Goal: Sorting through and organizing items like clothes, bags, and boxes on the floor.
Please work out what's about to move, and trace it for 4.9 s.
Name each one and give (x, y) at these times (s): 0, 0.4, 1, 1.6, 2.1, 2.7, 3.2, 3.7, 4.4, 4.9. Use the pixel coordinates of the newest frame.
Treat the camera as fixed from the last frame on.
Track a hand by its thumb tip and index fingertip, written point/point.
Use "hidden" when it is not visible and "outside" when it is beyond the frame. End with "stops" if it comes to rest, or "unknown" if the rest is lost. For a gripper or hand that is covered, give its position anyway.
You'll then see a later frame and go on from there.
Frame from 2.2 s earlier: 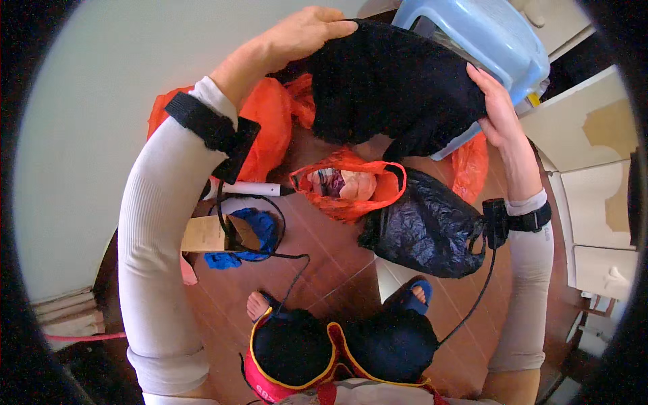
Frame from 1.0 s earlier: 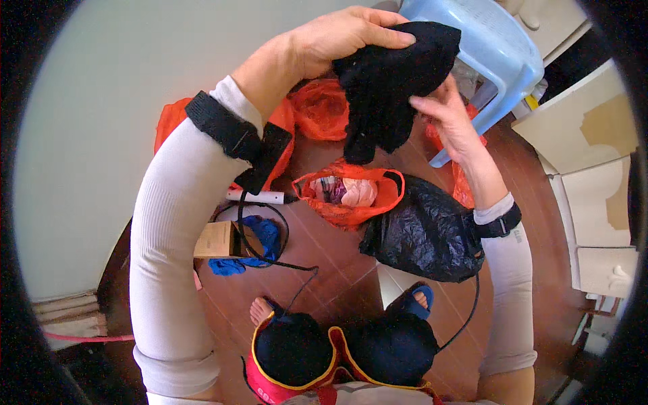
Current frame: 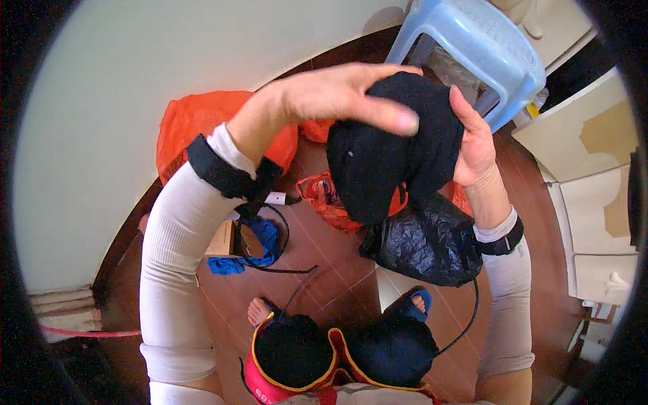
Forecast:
black garment: (395, 142) (395, 157) (387, 135) (392, 147) (355, 139) (369, 168) (311, 144) (287, 234) (301, 234) (301, 234)
red plastic bag with dark print: (329, 202) (329, 202) (329, 202) (329, 202) (329, 202) (329, 202) (348, 197) stops
left hand: (407, 125)/(422, 94) (382, 149)/(393, 138) (369, 138)/(385, 133) (391, 164)/(379, 114) (373, 136)/(361, 96) (385, 181)/(379, 113) (318, 141)/(300, 90) (294, 231)/(284, 209) (292, 196)/(290, 183) (316, 176)/(321, 162)
right hand: (454, 87)/(409, 85) (432, 126)/(420, 109) (424, 136)/(392, 126) (419, 127)/(388, 126) (402, 136)/(405, 98) (379, 164)/(380, 130) (383, 202)/(382, 192) (392, 219)/(389, 167) (390, 220)/(389, 165) (394, 213)/(389, 158)

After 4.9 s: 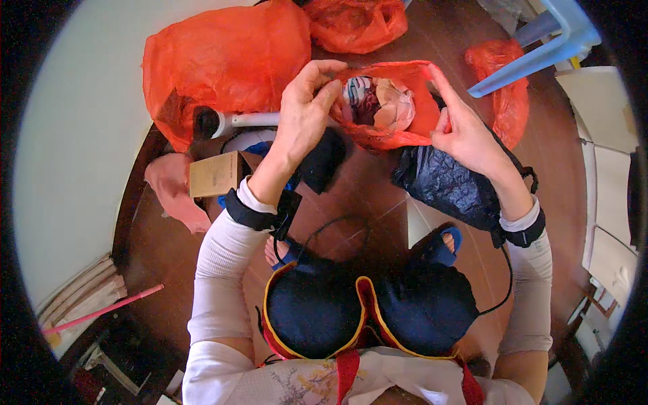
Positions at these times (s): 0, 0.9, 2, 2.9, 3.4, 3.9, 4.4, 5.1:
black garment: (323, 161) (330, 149) (316, 193) stops
red plastic bag with dark print: (385, 105) (375, 109) (351, 101) (353, 99) (387, 78) (387, 78) (387, 78) (360, 86)
black plastic bag: (451, 182) (451, 182) (451, 182) (426, 177) (436, 179) (442, 156) (434, 161) (433, 159)
bunch of paper scraps: (379, 103) (371, 104) (354, 102) hidden hidden hidden hidden hidden
left hand: (340, 85)/(345, 69) (327, 173)/(341, 143) (318, 139)/(300, 81) (352, 136)/(351, 97) (417, 190)/(442, 187) (394, 155)/(405, 153) (367, 164)/(382, 162) (369, 127)/(390, 81)
right hand: (439, 137)/(433, 67) (426, 135)/(426, 72) (541, 179)/(522, 176) (497, 112)/(435, 113) (513, 80)/(466, 129) (519, 179)/(514, 149) (518, 192)/(518, 130) (504, 184)/(502, 121)

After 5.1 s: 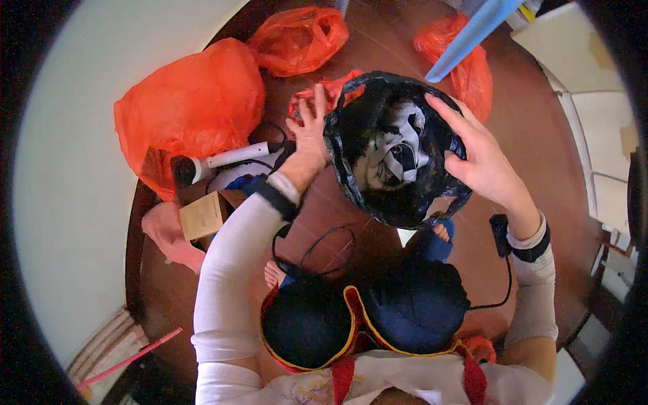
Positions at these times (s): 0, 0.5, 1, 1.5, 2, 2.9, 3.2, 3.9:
red plastic bag with dark print: (319, 103) (312, 112) (309, 105) (392, 160) (379, 111) (371, 129) (366, 121) (372, 80)
black plastic bag: (395, 150) (401, 151) (442, 181) (426, 112) (404, 118) (342, 139) (325, 143) (358, 88)
left hand: (337, 137)/(342, 92) (302, 123)/(302, 104) (266, 118)/(263, 83) (369, 171)/(379, 153) (350, 112)/(357, 95) (375, 132)/(378, 119) (350, 125)/(353, 115) (275, 225)/(275, 200)
right hand: (455, 154)/(431, 97) (463, 148)/(451, 88) (433, 139)/(419, 79) (448, 141)/(443, 81) (420, 175)/(422, 99) (417, 155)/(418, 72) (396, 151)/(397, 63) (445, 62)/outside

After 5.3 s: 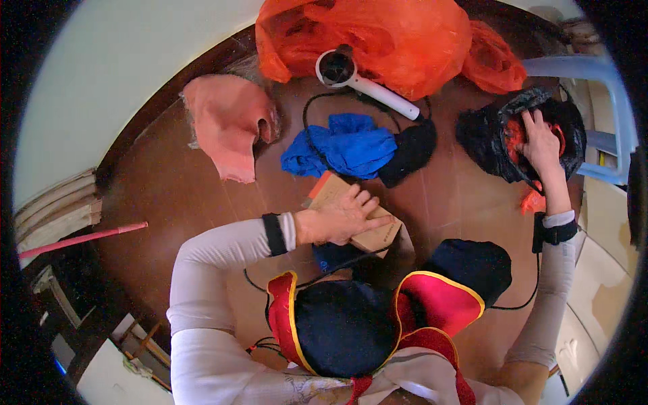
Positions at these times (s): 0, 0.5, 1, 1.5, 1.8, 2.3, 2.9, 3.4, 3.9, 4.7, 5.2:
red plastic bag with dark print: (532, 140) (524, 167) (524, 192) (550, 152) (545, 152) (527, 122) (521, 153) (512, 163) (499, 165) (521, 170) (557, 183)
black plastic bag: (521, 137) (516, 170) (517, 186) (516, 212) (511, 216) (517, 189) (555, 177) (527, 168) (526, 178) (542, 182) (552, 198)
small cardboard box: (356, 215) (366, 214) (386, 220) stops
left hand: (347, 236)/(392, 219) (356, 224)/(387, 204) (466, 173)/(476, 171) (480, 176)/(489, 147) (530, 174)/(521, 81) (508, 109)/(496, 61) (484, 152)/(500, 104) (513, 156)/(517, 133) (482, 168)/(478, 152) (513, 158)/(511, 144) (565, 137)/(559, 130)
right hand: (522, 145)/(523, 106) (531, 164)/(539, 153) (547, 208)/(552, 196) (589, 169)/(580, 139) (583, 163)/(567, 133) (548, 192)/(558, 177) (544, 193)/(564, 155) (542, 199)/(562, 155) (539, 201)/(559, 158) (549, 202)/(566, 163) (550, 211)/(572, 170)

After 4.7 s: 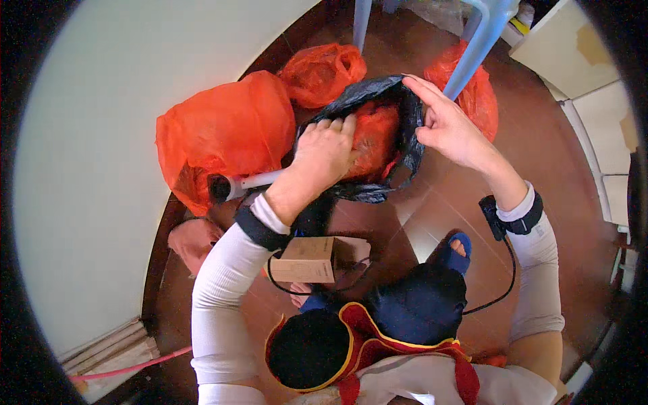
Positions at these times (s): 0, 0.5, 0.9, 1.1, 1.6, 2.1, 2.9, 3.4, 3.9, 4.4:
red plastic bag with dark print: (369, 142) (367, 128) (367, 114) (377, 111) (361, 102) (305, 85) (357, 76) (376, 58) (318, 60) (293, 82)
black plastic bag: (364, 140) (386, 139) (397, 140) (398, 146) (410, 146) (393, 138) (405, 134) (399, 140) (397, 135) (389, 122)
bunch of paper scraps: hidden hidden hidden hidden (394, 164) (352, 166) (368, 163) (385, 149) stops
left hand: (356, 140)/(346, 131) (337, 86)/(328, 89) (343, 73)/(332, 78) (324, 63)/(318, 68) outside (167, 38)/(173, 34) outside outside outside (211, 89)/(216, 92)
right hand: (422, 134)/(407, 83) (431, 140)/(410, 83) (429, 134)/(411, 79) (428, 135)/(412, 78) (426, 130)/(415, 78) (421, 131)/(406, 77) (421, 120)/(402, 73) (425, 112)/(410, 69) (420, 105)/(406, 57) (419, 104)/(399, 54)

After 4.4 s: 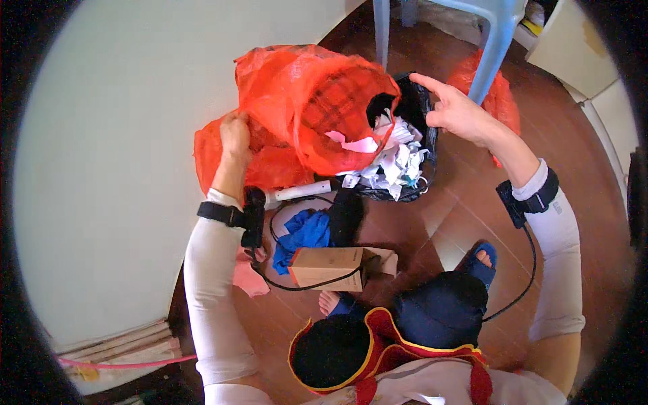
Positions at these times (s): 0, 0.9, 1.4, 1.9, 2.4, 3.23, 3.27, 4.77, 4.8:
red plastic bag with dark print: (316, 106) (390, 84) (375, 128) (306, 87) (270, 182) (257, 234) stops
black plastic bag: (400, 140) (379, 176) (383, 185) (395, 157) (391, 147) (373, 151) (368, 152) (396, 159) (394, 159)
bunch of paper scraps: (390, 162) (390, 162) (390, 162) (390, 162) (360, 167) (372, 146) (368, 147) (393, 157) (391, 158)
left hand: (245, 112)/(250, 114) (262, 32)/(270, 26) (315, 6)/(323, 8) (215, 78)/(218, 80) (233, 209)/(234, 204) (406, 154)/(421, 134) (402, 152)/(418, 135) (393, 155)/(394, 156) (393, 157)/(395, 157)
right hand: (429, 121)/(409, 74) (417, 117)/(406, 89) (420, 118)/(408, 86) (433, 120)/(417, 78) (433, 123)/(415, 79) (423, 137)/(409, 95) (422, 139)/(406, 96) (451, 165)/(427, 115) (450, 163)/(426, 113)

